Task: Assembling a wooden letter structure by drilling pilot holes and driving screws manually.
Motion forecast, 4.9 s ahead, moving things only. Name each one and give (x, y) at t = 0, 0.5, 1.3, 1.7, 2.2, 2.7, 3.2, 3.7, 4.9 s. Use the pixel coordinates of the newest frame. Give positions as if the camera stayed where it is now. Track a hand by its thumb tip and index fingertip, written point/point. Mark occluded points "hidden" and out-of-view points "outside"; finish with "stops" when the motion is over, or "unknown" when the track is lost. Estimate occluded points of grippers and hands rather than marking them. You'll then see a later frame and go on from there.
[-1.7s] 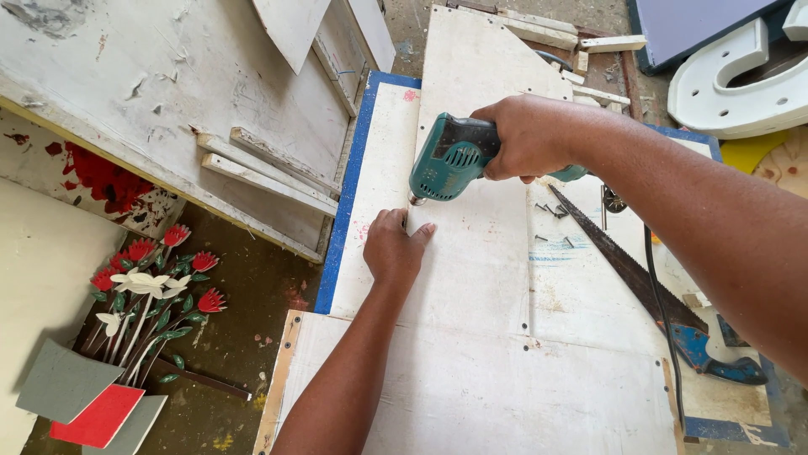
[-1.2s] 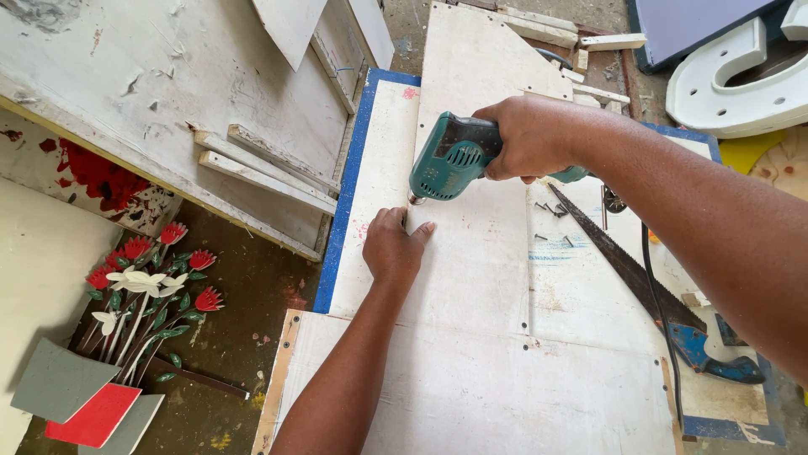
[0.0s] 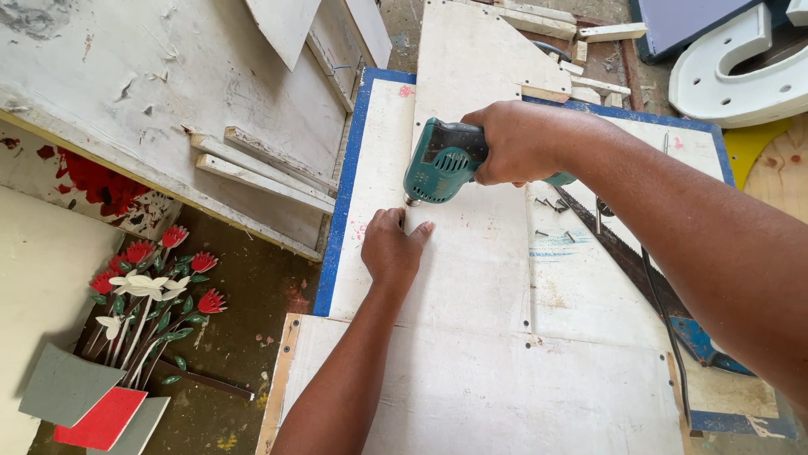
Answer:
teal electric drill: (451, 159) (461, 159) (636, 182) (633, 196) (622, 191) (622, 188) (599, 162) (586, 160) (592, 165)
left hand: (431, 224)/(404, 213) (432, 224)/(406, 214) (495, 252)/(507, 225) (493, 249)/(507, 221) (495, 251)/(509, 223) stops
right hand: (482, 181)/(462, 146) (493, 183)/(474, 146) (646, 219)/(651, 189) (643, 229)/(647, 187) (637, 226)/(634, 198) (643, 226)/(637, 194) (627, 187)/(613, 149) (617, 183)/(598, 146) (624, 190)/(603, 154)

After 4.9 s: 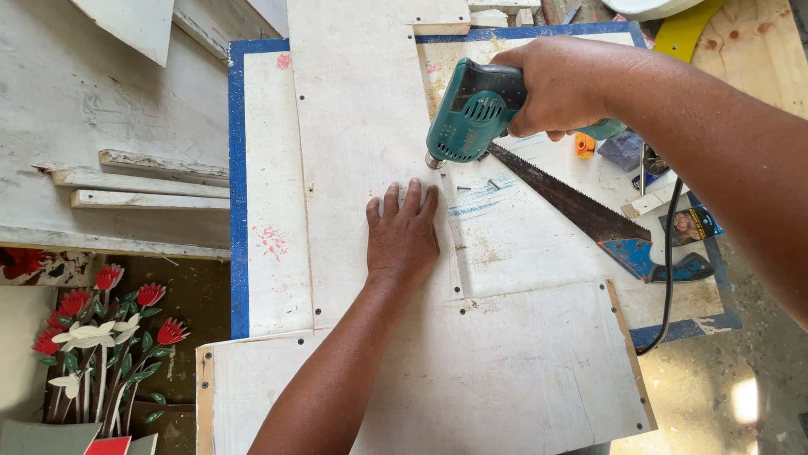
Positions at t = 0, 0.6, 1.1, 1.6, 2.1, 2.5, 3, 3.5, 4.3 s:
teal electric drill: (480, 110) (475, 110) (473, 109) (471, 110) (472, 107) (472, 107) (472, 104) (469, 113) (525, 97)
right hand: (516, 132)/(491, 93) (514, 133)/(491, 87) (514, 132)/(491, 86) (512, 134)/(493, 89) (518, 130)/(496, 85) (515, 129)/(494, 80) (515, 130)/(497, 88) (518, 137)/(485, 89) (560, 139)/(534, 96)

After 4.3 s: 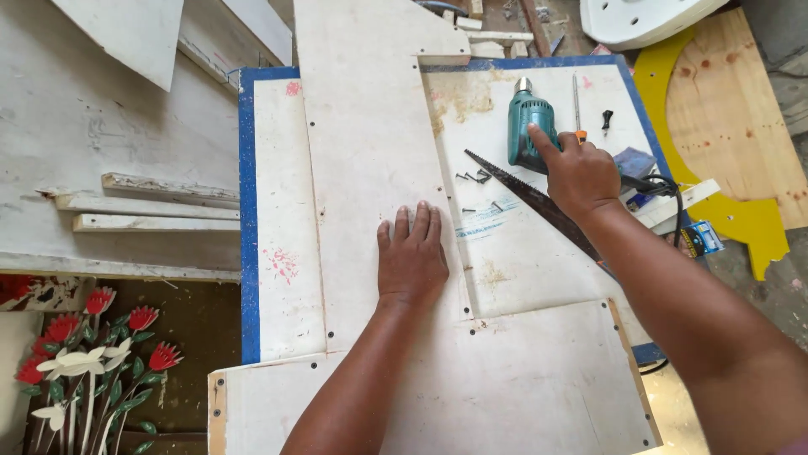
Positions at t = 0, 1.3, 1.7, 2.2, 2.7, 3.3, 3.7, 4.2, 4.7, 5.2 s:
teal electric drill: (530, 129) (534, 151) stops
orange-handled screwdriver: (579, 125) (640, 180) (599, 331) (552, 308) (551, 310) (622, 212) (518, 127) (496, 132) stops
small black screw: (468, 210) (468, 210) (453, 196) (431, 176) (436, 181) stops
left hand: (434, 241)/(436, 213) (461, 217)/(465, 209) (472, 210)/(486, 199) (437, 178)/(441, 173) (428, 185)/(436, 186) (443, 191)/(439, 190) stops
right hand: (558, 164)/(534, 125) (619, 227)/(635, 206) (617, 390)/(611, 357) (591, 354)/(579, 336) (595, 359)/(581, 341) (715, 228)/(717, 224) (579, 40)/(568, 55) (540, 52)/(531, 67) (528, 54)/(523, 69) (533, 59)/(522, 65)

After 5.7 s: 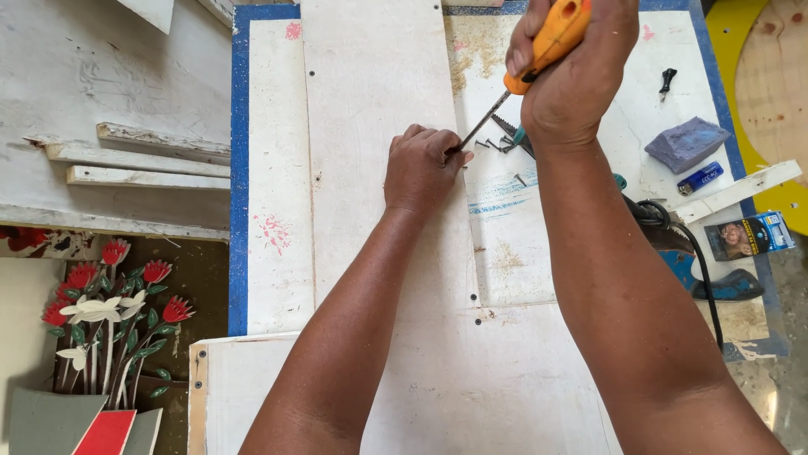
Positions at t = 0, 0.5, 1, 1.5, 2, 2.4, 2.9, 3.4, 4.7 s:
orange-handled screwdriver: (516, 83) (491, 98) (510, 117) (518, 93) (506, 108) (500, 110) (494, 94) (488, 100) (487, 102)
left hand: (468, 158)/(453, 155) (461, 156)/(451, 161) (456, 155)/(457, 163) (452, 154)/(456, 162) (466, 155)/(456, 164) (463, 153)/(449, 167) (453, 149)/(451, 158) stops
right hand: outside/(549, 0) (508, 30)/(486, 20) (507, 59)/(467, 42) outside (493, 27)/(438, 22) (487, 15)/(445, 65) (464, 4)/(429, 34) (454, 19)/(412, 27) (462, 21)/(436, 29)

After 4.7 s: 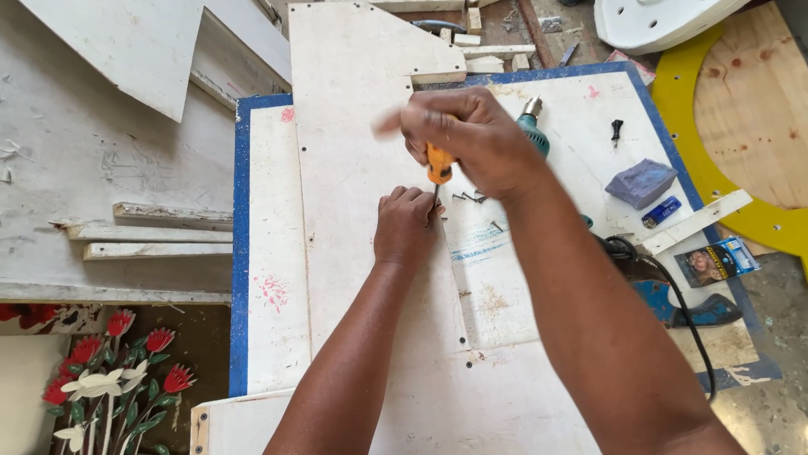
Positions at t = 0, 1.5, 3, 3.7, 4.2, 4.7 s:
orange-handled screwdriver: (439, 172) (439, 168) (454, 124) (455, 148) (462, 147) (470, 145)
left hand: (433, 207)/(429, 221) (428, 212)/(435, 214) (488, 148)/(476, 145) (536, 154)/(505, 150) (539, 187)/(512, 165) (489, 150)/(471, 163)
right hand: (410, 116)/(394, 120) (408, 119)/(386, 111) (460, 142)/(475, 123) (457, 105)/(490, 105) (416, 95)/(394, 52) (473, 28)/(448, 52)

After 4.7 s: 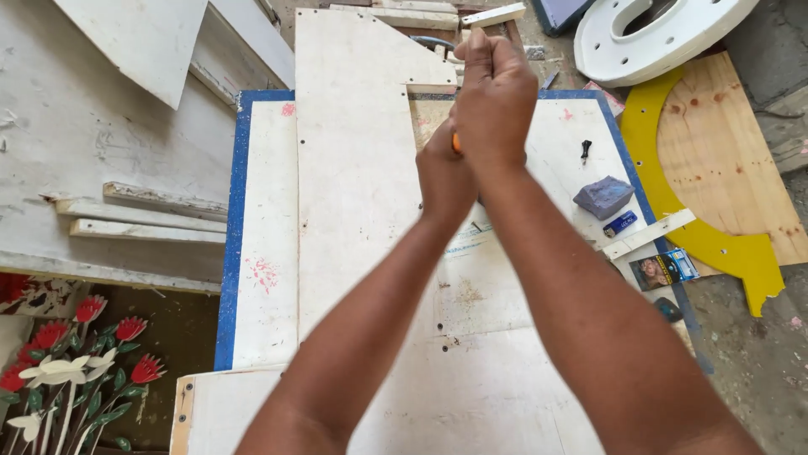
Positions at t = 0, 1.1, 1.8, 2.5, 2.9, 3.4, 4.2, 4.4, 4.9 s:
orange-handled screwdriver: (457, 143) (444, 109) (455, 145) (449, 145) (446, 144) (431, 141) (458, 163) (448, 150) (455, 160)
left hand: (473, 151)/(457, 160) (460, 174)/(445, 148) (475, 166)/(453, 167) (472, 153)/(451, 162) (469, 169)/(452, 159) (457, 156)/(445, 168) (479, 191)/(466, 147) (472, 156)/(456, 170) (481, 182)/(480, 161)
right hand: (466, 41)/(443, 60) (410, 88)/(395, 67) (443, 59)/(420, 58) (474, 54)/(456, 59) (415, 109)/(386, 82) (426, 85)/(405, 80) (422, 124)/(393, 120) (465, 75)/(441, 51) (436, 127)/(400, 102)

